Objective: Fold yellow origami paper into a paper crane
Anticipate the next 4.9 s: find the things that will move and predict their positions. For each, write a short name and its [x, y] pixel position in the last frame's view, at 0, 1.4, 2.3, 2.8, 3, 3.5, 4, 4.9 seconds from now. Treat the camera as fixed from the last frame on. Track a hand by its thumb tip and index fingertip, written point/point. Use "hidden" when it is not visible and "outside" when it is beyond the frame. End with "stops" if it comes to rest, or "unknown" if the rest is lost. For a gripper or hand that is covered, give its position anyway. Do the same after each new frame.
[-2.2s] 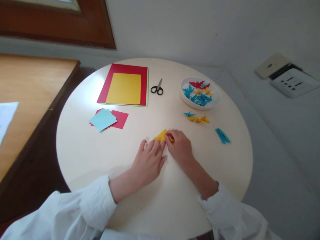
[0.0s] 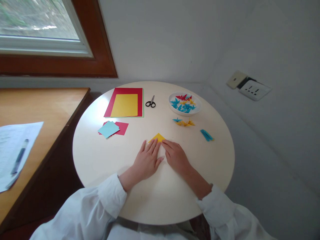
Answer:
small yellow origami paper: [158, 137] [158, 146] [156, 149] [158, 143] [158, 143] [156, 147] [154, 152] [153, 150]
left hand: [162, 157]/[161, 143] [157, 151]/[158, 150] [150, 148]/[152, 148] [153, 146]/[153, 145] [154, 146]/[152, 143] [150, 151]/[153, 152] [151, 157]/[152, 158] [149, 153]/[148, 156]
right hand: [168, 149]/[159, 144] [162, 151]/[159, 148] [162, 151]/[160, 149] [161, 148]/[161, 140] [161, 148]/[160, 142] [165, 150]/[159, 151] [163, 156]/[157, 156] [160, 151]/[159, 155]

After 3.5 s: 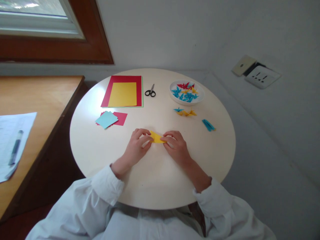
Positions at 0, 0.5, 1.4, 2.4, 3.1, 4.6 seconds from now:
left hand: [151, 141]/[153, 142] [151, 147]/[152, 148] [149, 143]/[149, 146] [148, 144]/[147, 146] [148, 145]/[147, 147] [147, 144]/[154, 145]
right hand: [165, 140]/[159, 141] [163, 146]/[157, 146] [160, 141]/[159, 145] stops

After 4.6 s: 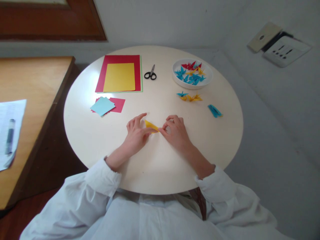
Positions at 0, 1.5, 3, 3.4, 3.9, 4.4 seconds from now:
left hand: [148, 132]/[155, 132] [142, 139]/[152, 135] [149, 134]/[152, 130] [150, 134]/[152, 132] [150, 132]/[152, 132] [148, 130]/[151, 132]
right hand: [160, 128]/[162, 130] [164, 137]/[156, 134] [161, 134]/[158, 130] [160, 134]/[158, 132] [158, 134]/[156, 132] [158, 131]/[154, 130]

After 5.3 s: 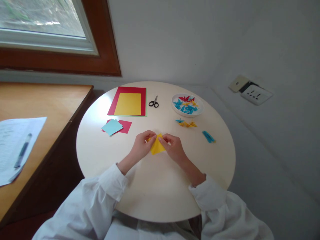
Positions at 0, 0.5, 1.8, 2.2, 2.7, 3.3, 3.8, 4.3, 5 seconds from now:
small yellow origami paper: [158, 145] [158, 149] [170, 141] [162, 145] [158, 149] [155, 143] [157, 147] [155, 151] [160, 146]
left hand: [156, 137]/[156, 140] [156, 141]/[156, 145] [149, 140]/[152, 141] [158, 139]/[157, 143] [154, 143]/[155, 144] [150, 138]/[151, 140] [154, 140]/[155, 141] [154, 144]/[154, 145] [158, 140]/[155, 138]
right hand: [159, 138]/[159, 144] [160, 140]/[160, 143] [174, 133]/[174, 135] [165, 137]/[166, 140] [162, 142]/[161, 143] [173, 135]/[172, 136] [163, 140]/[162, 143] [160, 142]/[160, 146] [167, 139]/[166, 142]

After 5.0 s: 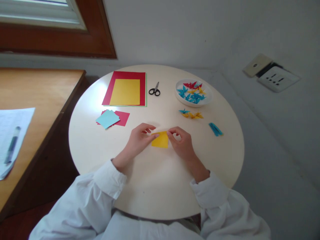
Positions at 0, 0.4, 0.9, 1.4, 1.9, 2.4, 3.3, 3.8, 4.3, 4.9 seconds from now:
small yellow origami paper: [161, 140] [158, 143] [156, 139] [155, 146] [158, 140] [156, 142] [155, 143] [156, 142] [155, 141] [154, 146]
left hand: [158, 134]/[155, 131] [155, 136]/[156, 140] [153, 133]/[153, 136] [155, 137]/[157, 138] [150, 134]/[152, 135] [155, 134]/[155, 137] [152, 136]/[155, 141] [152, 135]/[154, 139] [152, 135]/[153, 138] [152, 139]/[155, 140]
right hand: [168, 132]/[167, 136] [162, 135]/[160, 137] [173, 130]/[172, 133] [159, 138]/[158, 141] [166, 134]/[165, 137] [164, 135]/[163, 137] [162, 136]/[160, 135] [167, 133]/[165, 134] [168, 132]/[167, 134] [159, 138]/[159, 142]

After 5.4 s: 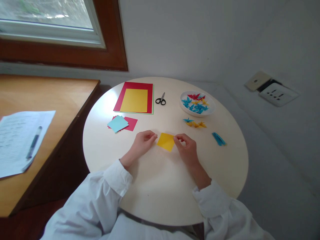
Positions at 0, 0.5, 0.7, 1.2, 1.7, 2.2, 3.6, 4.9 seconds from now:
small yellow origami paper: [166, 141] [163, 142] [164, 144] [166, 148] [162, 152] [164, 148] [164, 153] [165, 151]
left hand: [157, 136]/[157, 141] [160, 138]/[160, 141] [161, 140]/[161, 143] [162, 145]/[166, 136] [161, 144]/[163, 135] [159, 145]/[161, 141] [156, 151]/[162, 145] [155, 151]/[162, 145]
right hand: [175, 137]/[174, 140] [170, 140]/[169, 141] [174, 137]/[167, 139] [166, 143]/[165, 147] [164, 149]/[162, 147] [167, 141]/[166, 144] [164, 139]/[164, 143] [172, 143]/[175, 146]

